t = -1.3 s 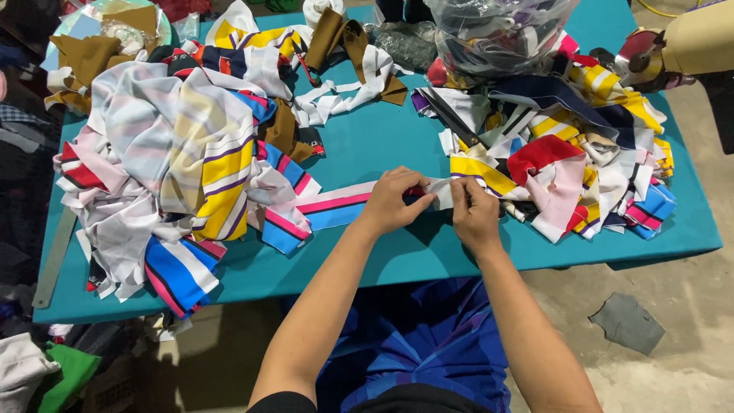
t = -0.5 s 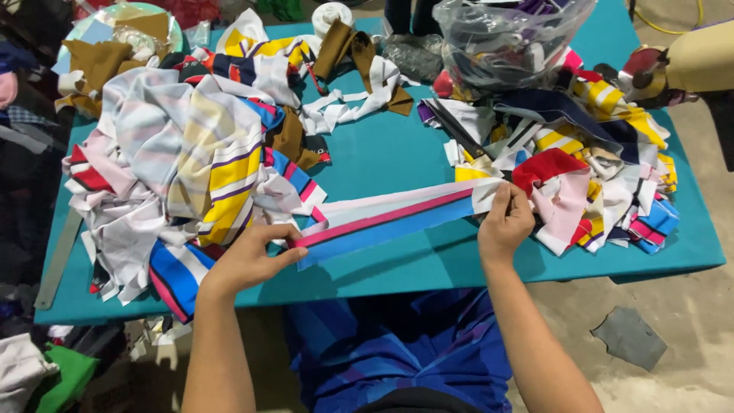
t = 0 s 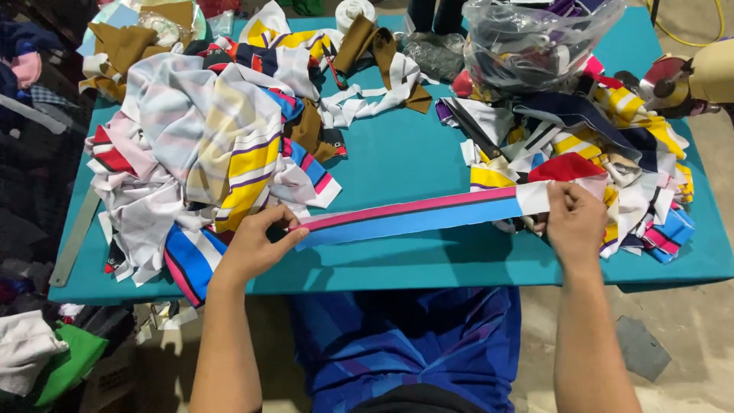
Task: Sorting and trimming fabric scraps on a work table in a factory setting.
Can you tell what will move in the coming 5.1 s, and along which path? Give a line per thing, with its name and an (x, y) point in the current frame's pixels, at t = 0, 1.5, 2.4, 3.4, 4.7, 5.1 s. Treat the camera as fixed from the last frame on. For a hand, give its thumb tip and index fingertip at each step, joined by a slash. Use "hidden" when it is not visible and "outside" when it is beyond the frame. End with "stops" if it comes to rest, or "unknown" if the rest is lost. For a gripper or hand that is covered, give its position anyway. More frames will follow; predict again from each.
blue, pink and white striped fabric strip: (413, 217) (451, 202) (416, 206) (424, 205) (401, 208) (403, 210)
left hand: (307, 229)/(296, 232) (351, 229)/(355, 219) (335, 221)/(339, 204) (372, 223)/(380, 218) (376, 219)/(381, 214) (378, 217)/(381, 215)
right hand: (551, 183)/(546, 188) (589, 170)/(582, 172) (350, 200)/(348, 202) (470, 197)/(475, 195) (425, 204)/(432, 203) (428, 204)/(433, 205)

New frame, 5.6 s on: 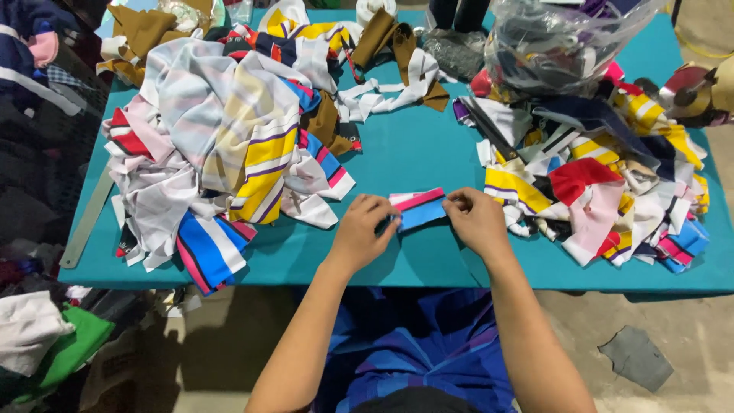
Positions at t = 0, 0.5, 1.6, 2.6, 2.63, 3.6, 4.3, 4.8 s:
blue, pink and white striped fabric strip: (419, 209) (411, 208) (416, 201) (400, 208) (399, 207) (461, 218) (503, 174) hidden
left hand: (397, 218)/(399, 217) (398, 223)/(398, 221) (392, 203)/(392, 192) (353, 183)/(374, 192) (353, 185)/(374, 201) (463, 221)/(466, 207) (460, 207)/(459, 193) (454, 212)/(458, 207)
right hand: (447, 203)/(449, 200) (429, 195)/(432, 191) (442, 192)/(442, 189) (405, 210)/(415, 204) (404, 212)/(414, 205) (467, 224)/(468, 212) (501, 183)/(511, 169) unknown

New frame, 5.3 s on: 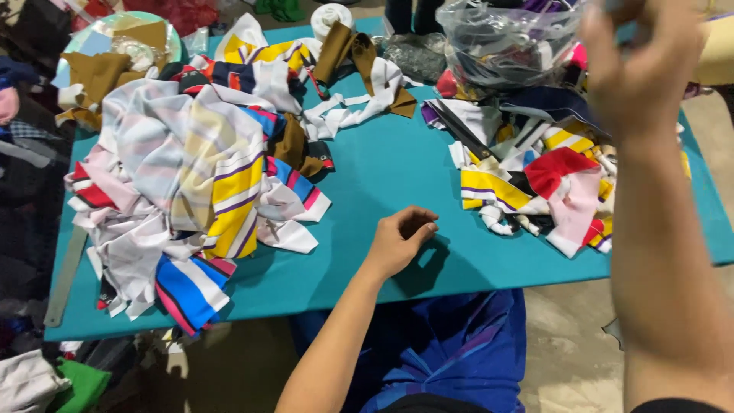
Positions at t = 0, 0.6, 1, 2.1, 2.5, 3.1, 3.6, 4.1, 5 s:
yellow and white striped fabric strip: (567, 139) (567, 139) (584, 147) (401, 217) (404, 223) (422, 222) (482, 218) (380, 244) (399, 240)
red and pale pink fabric scrap: (567, 188) (550, 179) (582, 181) (563, 197) stops
left hand: (434, 225)/(437, 220) (505, 224)/(503, 214) (555, 150)/(568, 131) (383, 209)/(390, 202) (373, 226)/(383, 216) (283, 239)/(278, 252) (324, 245)/(327, 256) (322, 248)/(326, 251) (321, 250)/(323, 256)

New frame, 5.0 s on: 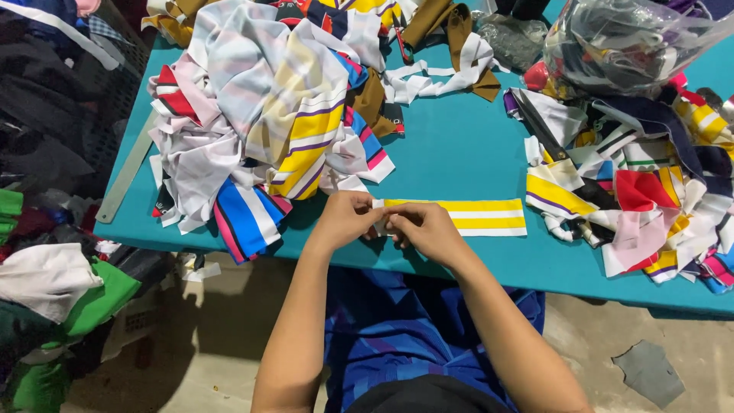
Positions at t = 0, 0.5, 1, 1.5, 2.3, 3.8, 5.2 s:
yellow and white striped fabric strip: (464, 217) (451, 219) (456, 219) (455, 218) (456, 220) (489, 221) (447, 224)
left hand: (384, 209)/(383, 216) (380, 209)/(384, 211) (384, 219)/(390, 218) (454, 251)/(455, 218) (456, 229)/(458, 214) (411, 229)/(418, 227) (417, 223)/(418, 207)
right hand: (393, 218)/(387, 209) (524, 212)/(527, 213) (534, 211)/(532, 210) (454, 247)/(455, 209) (516, 216)/(525, 220) (575, 217)/(570, 208) (475, 209)/(475, 200)

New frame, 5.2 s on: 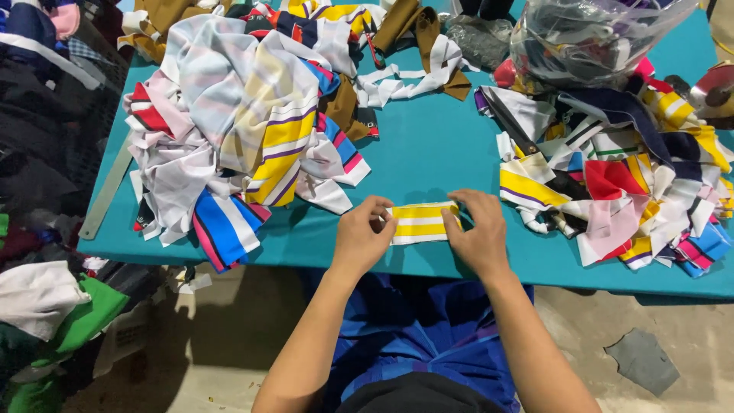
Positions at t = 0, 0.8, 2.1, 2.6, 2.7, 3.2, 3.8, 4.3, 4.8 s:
yellow and white striped fabric strip: (421, 223) (427, 221) (433, 220) (435, 221) (440, 219) (418, 221) (419, 222) (420, 216) (446, 226)
left hand: (391, 224)/(392, 208) (412, 235)/(421, 227) (411, 237)/(419, 226) (404, 230)/(416, 226) (403, 229)/(416, 225) (396, 221)/(409, 212) (407, 222)/(406, 214) (417, 227)/(426, 192) (430, 235)/(438, 217)
right hand: (447, 207)/(447, 198) (437, 217)/(437, 202) (457, 214)/(460, 200) (461, 213)/(463, 202) (467, 210)/(473, 196) (424, 214)/(428, 198) (438, 219)/(445, 218) (431, 221)/(432, 219) (449, 231)/(447, 208)

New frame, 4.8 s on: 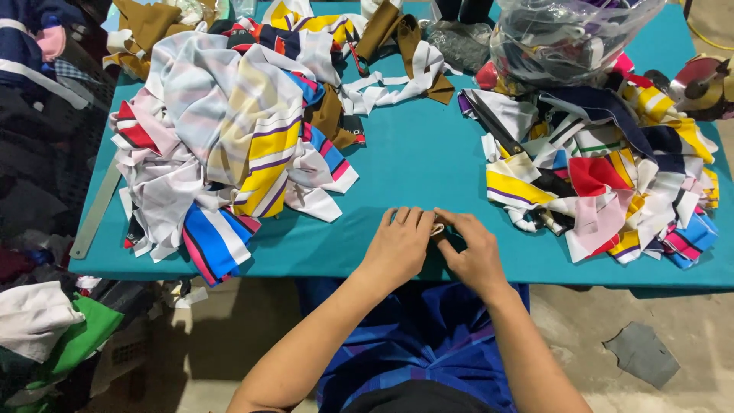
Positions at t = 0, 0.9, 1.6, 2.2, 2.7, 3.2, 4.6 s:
yellow and white striped fabric strip: (436, 228) (427, 242) (430, 249) (435, 235) (437, 233) (447, 228) hidden
left hand: (420, 238)/(427, 220) (427, 245)/(429, 240) (424, 249)/(427, 242) (432, 233)/(435, 223) (446, 217)/(434, 231) (451, 220)/(441, 223) (432, 200)/(429, 206)
right hand: (439, 233)/(435, 210) (433, 238)/(434, 238) (438, 243)/(431, 236) (451, 242)/(438, 231) (440, 233)/(435, 234) (453, 226)/(449, 224) (581, 86)/(576, 48)

